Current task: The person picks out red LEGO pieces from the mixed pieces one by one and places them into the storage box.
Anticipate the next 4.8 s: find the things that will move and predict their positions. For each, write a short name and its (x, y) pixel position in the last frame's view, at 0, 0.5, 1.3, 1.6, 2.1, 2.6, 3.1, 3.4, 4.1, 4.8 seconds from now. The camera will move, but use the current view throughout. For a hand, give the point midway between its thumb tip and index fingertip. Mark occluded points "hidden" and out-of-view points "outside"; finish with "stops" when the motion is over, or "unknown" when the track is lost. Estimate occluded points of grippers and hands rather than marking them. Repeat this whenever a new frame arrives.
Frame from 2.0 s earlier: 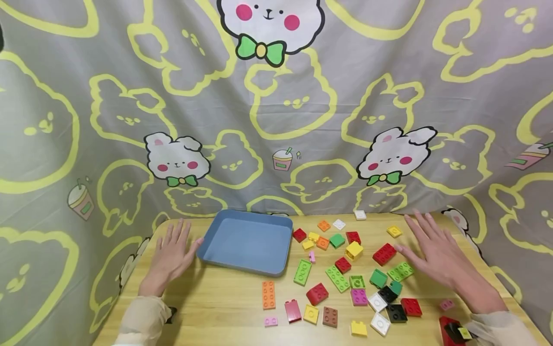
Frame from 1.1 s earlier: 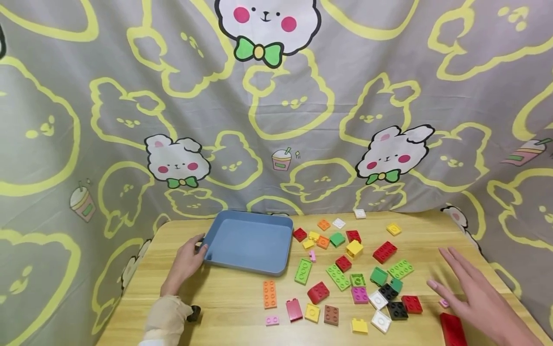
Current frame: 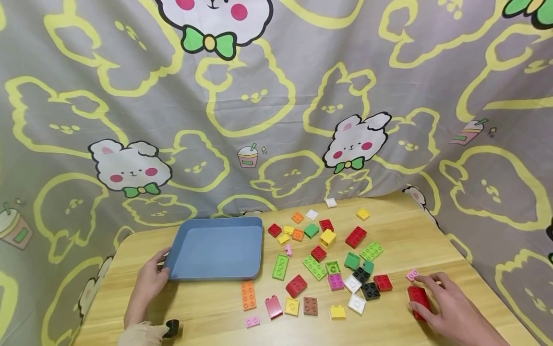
long red 2x4 LEGO brick: (419, 303) (418, 299) (417, 288) (399, 271) (364, 245) (338, 233) (304, 236) (283, 238) (256, 234) (232, 248)
right hand: (413, 296) (418, 302) (414, 286) (396, 269) (360, 244) (334, 230) (301, 234) (281, 239) (254, 235) (231, 251)

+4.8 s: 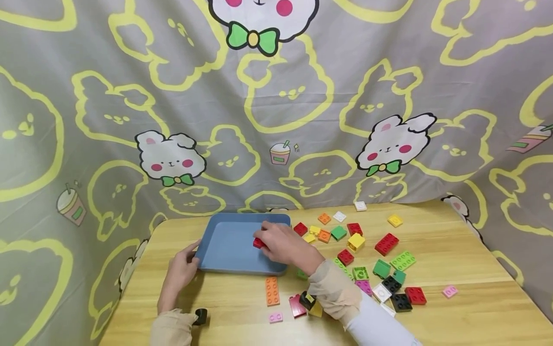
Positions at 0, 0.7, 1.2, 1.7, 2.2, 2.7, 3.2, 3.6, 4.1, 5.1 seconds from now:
long red 2x4 LEGO brick: (259, 243) (258, 251) (256, 256) (256, 257) (257, 256) (264, 256) stops
right hand: (257, 246) (257, 255) (256, 259) (257, 260) (253, 260) (255, 251) (261, 255) (271, 261) (279, 267) (289, 293)

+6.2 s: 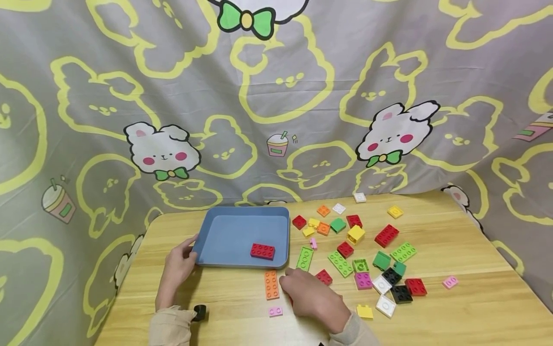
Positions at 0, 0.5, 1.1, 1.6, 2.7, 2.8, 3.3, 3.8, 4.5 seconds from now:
narrow red LEGO brick: hidden (290, 285) (281, 253) (275, 237) hidden hidden hidden (275, 235) (275, 235)
right hand: (290, 301) (287, 290) (278, 257) (271, 241) (271, 240) (271, 239) (266, 234) (268, 235) (285, 256)

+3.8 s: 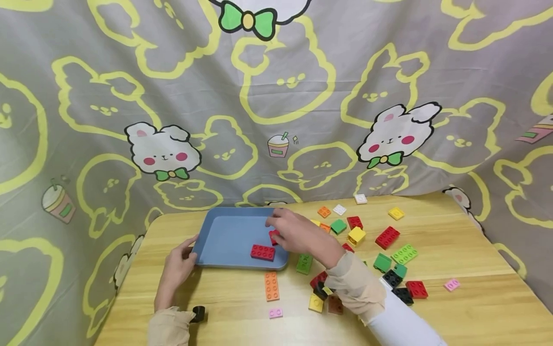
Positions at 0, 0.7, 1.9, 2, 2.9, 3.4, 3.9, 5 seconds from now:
right hand: (268, 236) (285, 257) (314, 268) (315, 270) (321, 286) (320, 289) (320, 290) (310, 278)

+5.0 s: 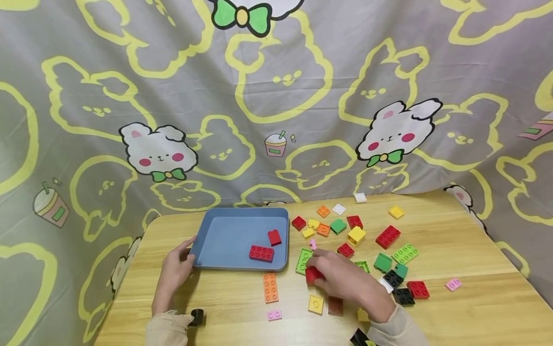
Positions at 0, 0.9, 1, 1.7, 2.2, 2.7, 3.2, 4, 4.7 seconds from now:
red 2x3 LEGO brick: (314, 275) (290, 256) (285, 254) (263, 239) (258, 234) (252, 236) (253, 241) (258, 239) (258, 239)
right hand: (309, 280) (285, 261) (281, 258) (260, 242) (256, 238) (252, 241) (255, 242) (258, 238) (274, 251)

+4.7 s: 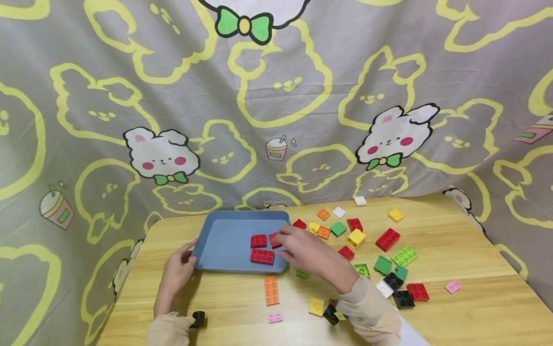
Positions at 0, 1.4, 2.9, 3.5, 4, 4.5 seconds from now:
square red 2x2 LEGO brick: (347, 253) (347, 253) (344, 254) (344, 251) (341, 249) (324, 244)
right hand: (275, 252) (337, 253) (343, 258) (340, 254) (337, 254) (319, 247)

